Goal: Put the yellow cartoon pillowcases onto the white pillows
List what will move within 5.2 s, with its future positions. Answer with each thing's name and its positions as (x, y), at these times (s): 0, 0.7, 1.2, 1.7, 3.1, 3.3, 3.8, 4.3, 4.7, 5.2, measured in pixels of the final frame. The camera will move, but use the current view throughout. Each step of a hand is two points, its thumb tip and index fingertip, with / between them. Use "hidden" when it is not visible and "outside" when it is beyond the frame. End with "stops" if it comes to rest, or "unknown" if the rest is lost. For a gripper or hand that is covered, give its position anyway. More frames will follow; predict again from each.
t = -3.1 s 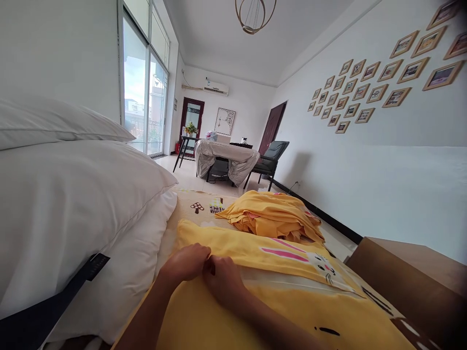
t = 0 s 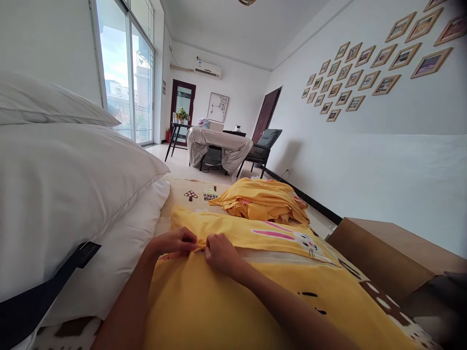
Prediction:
pillow in yellow cartoon rabbit pillowcase: (246, 280) (245, 279) (243, 277) (242, 275) (260, 274) (264, 273) (273, 273) (272, 273) stops
left hand: (201, 250)/(188, 253) (201, 235)/(200, 238) (217, 238)/(220, 243) (219, 232)/(220, 238) (221, 231)/(216, 243) (225, 236)/(224, 242) (282, 245)/(281, 248) (279, 240)/(279, 249) (281, 240)/(279, 248) (294, 245)/(279, 256)
right hand: (209, 250)/(207, 253) (225, 249)/(223, 255) (225, 245)/(223, 252) (230, 245)/(229, 251) (288, 251)/(285, 256) (289, 252)/(291, 256) (294, 251)/(291, 256) (297, 252)/(294, 257) (307, 250)/(307, 256) (328, 256)/(330, 262)

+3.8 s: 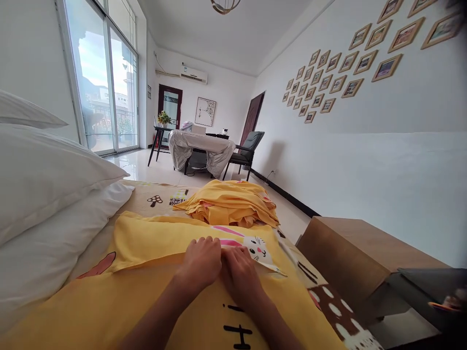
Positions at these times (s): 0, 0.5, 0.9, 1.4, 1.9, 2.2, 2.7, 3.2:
left hand: (213, 252)/(216, 255) (218, 246)/(218, 256) (219, 246)/(218, 255) (230, 251)/(215, 264) (256, 259)/(256, 257) (257, 251)/(254, 256) (263, 255)/(252, 260) (273, 267)/(272, 268)
right hand: (224, 259)/(221, 265) (226, 259)/(223, 266) (240, 255)/(240, 263) (261, 261)/(264, 268) (262, 264)/(262, 266) (265, 264)/(265, 268) (278, 267)/(284, 274) (277, 269)/(281, 275)

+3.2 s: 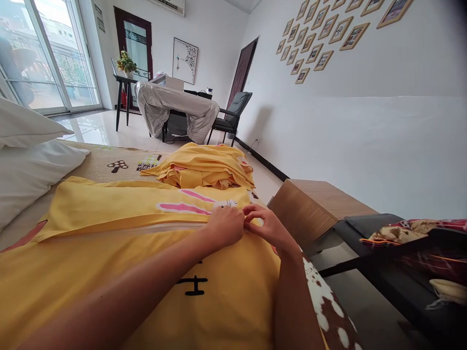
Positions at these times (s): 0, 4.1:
left hand: (238, 223)/(238, 223) (116, 255)/(128, 240)

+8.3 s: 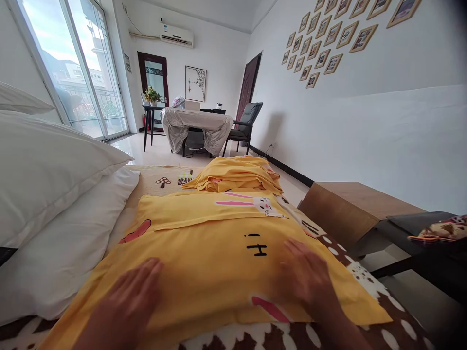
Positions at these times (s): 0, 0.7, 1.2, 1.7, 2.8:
right hand: (287, 264)/(287, 244) (264, 259)/(253, 240) (257, 267)/(254, 263) (262, 268)/(259, 271) (251, 260)/(249, 267)

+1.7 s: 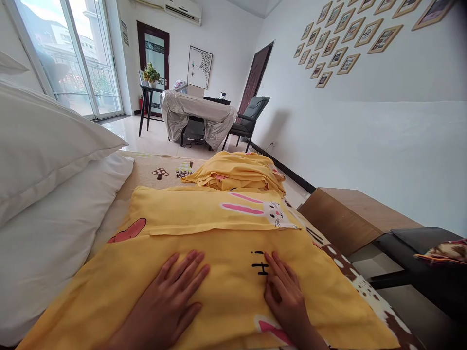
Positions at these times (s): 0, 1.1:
right hand: (271, 281)/(267, 285) (260, 273)/(256, 280)

